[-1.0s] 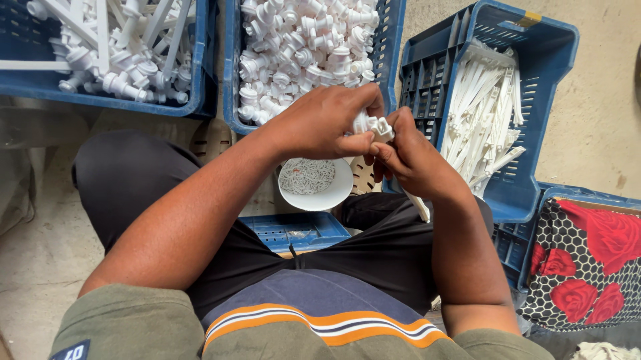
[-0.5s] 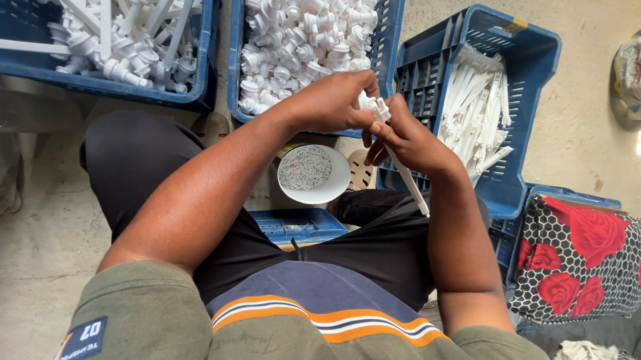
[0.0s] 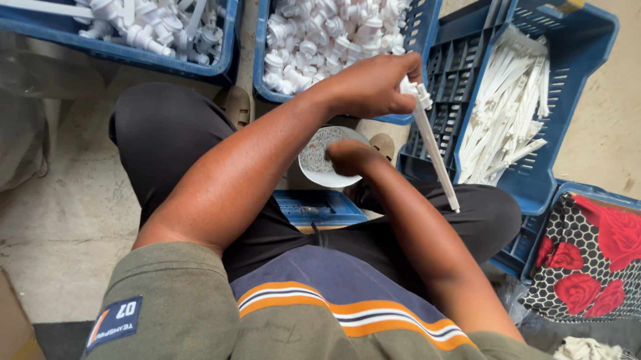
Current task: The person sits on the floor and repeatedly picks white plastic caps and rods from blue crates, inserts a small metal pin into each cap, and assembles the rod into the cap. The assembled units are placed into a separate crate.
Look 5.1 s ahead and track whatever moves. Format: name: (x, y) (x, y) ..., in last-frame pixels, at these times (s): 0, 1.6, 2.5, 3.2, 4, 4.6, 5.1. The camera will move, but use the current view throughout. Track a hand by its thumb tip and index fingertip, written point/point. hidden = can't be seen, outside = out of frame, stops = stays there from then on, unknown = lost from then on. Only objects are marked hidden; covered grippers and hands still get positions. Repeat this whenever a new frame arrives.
white plastic cap: (413, 91) hidden (431, 132) (436, 137) (436, 142) (429, 148) (438, 161)
white plastic rod: (436, 155) hidden (443, 176) hidden hidden hidden hidden
right hand: (342, 166)/(332, 162) (371, 141)/(382, 125) (445, 160)/(478, 145) (435, 152)/(436, 132) (437, 156)/(443, 148) (423, 159)/(439, 138) (426, 163)/(441, 146)

